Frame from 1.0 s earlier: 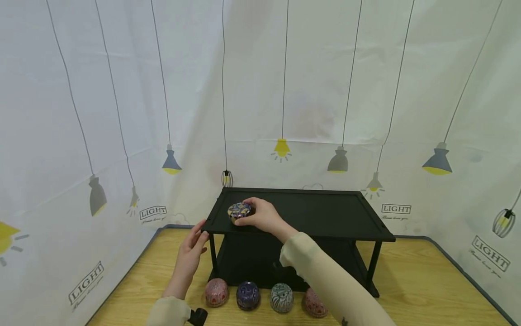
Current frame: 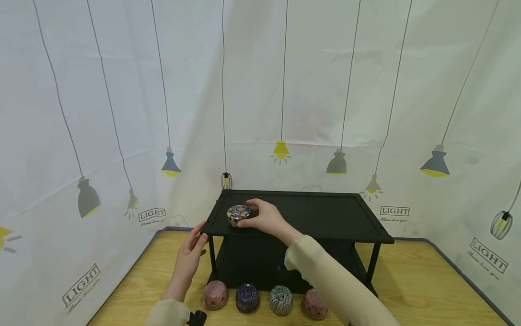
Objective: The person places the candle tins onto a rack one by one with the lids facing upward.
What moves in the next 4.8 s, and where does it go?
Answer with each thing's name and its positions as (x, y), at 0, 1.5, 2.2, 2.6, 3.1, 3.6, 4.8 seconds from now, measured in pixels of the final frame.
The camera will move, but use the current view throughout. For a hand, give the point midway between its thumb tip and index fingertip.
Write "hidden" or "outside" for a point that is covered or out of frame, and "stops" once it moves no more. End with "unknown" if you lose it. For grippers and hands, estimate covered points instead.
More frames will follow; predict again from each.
right hand: (243, 210) (288, 246) (304, 269) (310, 281) (312, 286) (311, 293) (311, 293)

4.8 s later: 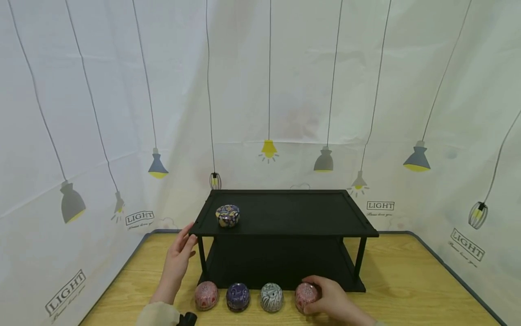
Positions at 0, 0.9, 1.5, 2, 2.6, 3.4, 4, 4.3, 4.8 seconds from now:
pink candle tin with red hearts: (306, 297) (305, 290) (306, 288) (306, 287) (307, 283) (306, 278) stops
right hand: (301, 289) (300, 282) (302, 279) (303, 278) (302, 276) (302, 270) stops

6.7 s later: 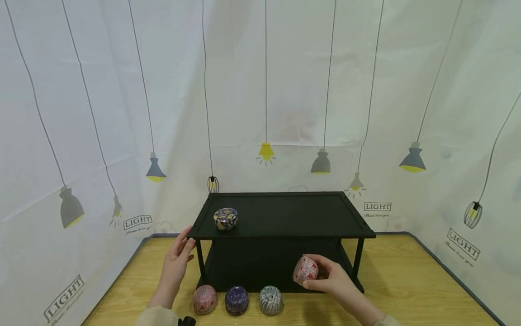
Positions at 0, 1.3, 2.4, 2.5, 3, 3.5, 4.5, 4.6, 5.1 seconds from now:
pink candle tin with red hearts: (305, 271) (302, 266) (302, 260) (302, 259) (302, 256) (302, 252) (298, 247) (298, 246) (296, 241)
right hand: (303, 261) (300, 256) (300, 252) (300, 251) (300, 248) (300, 246) (296, 240) (295, 239) (294, 235)

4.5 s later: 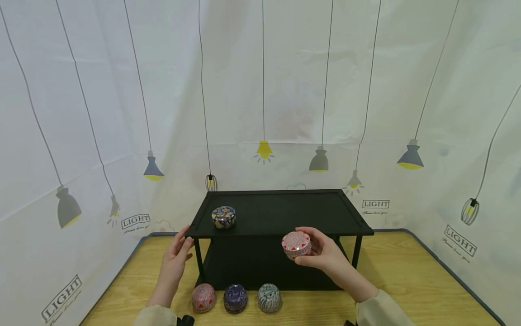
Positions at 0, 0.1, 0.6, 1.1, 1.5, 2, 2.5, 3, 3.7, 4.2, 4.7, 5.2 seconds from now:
pink candle tin with red hearts: (296, 245) (296, 244) (295, 239) (292, 236) (289, 234) (287, 229) (285, 226) (283, 223) (279, 219) (276, 217) (272, 214) (269, 213)
right hand: (294, 238) (294, 237) (293, 233) (290, 230) (288, 227) (286, 224) (283, 221) (281, 218) (278, 215) (274, 212) (271, 209) (268, 208)

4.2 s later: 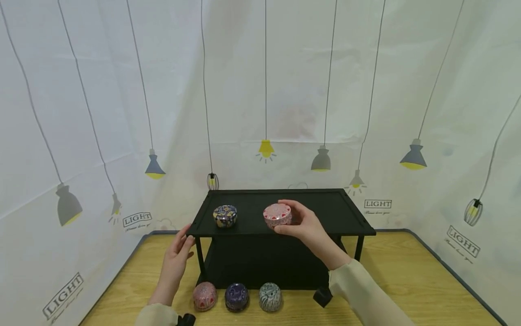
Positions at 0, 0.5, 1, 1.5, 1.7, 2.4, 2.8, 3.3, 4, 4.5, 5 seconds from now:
pink candle tin with red hearts: (278, 216) (273, 214) (270, 213) (265, 212) (264, 212) (263, 212) (261, 212) (259, 212) (257, 212) stops
right hand: (276, 211) (272, 209) (269, 208) (265, 207) (264, 207) (264, 207) (262, 207) (260, 207) (257, 208) stops

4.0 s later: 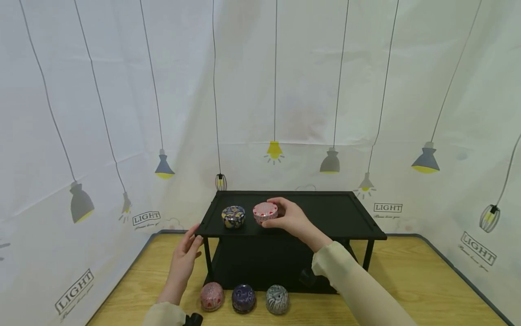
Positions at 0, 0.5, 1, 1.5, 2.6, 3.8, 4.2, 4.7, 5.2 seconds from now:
right hand: (265, 209) (264, 211) (263, 213) (263, 213) (262, 214) (274, 212) (278, 218) (284, 228) (284, 247)

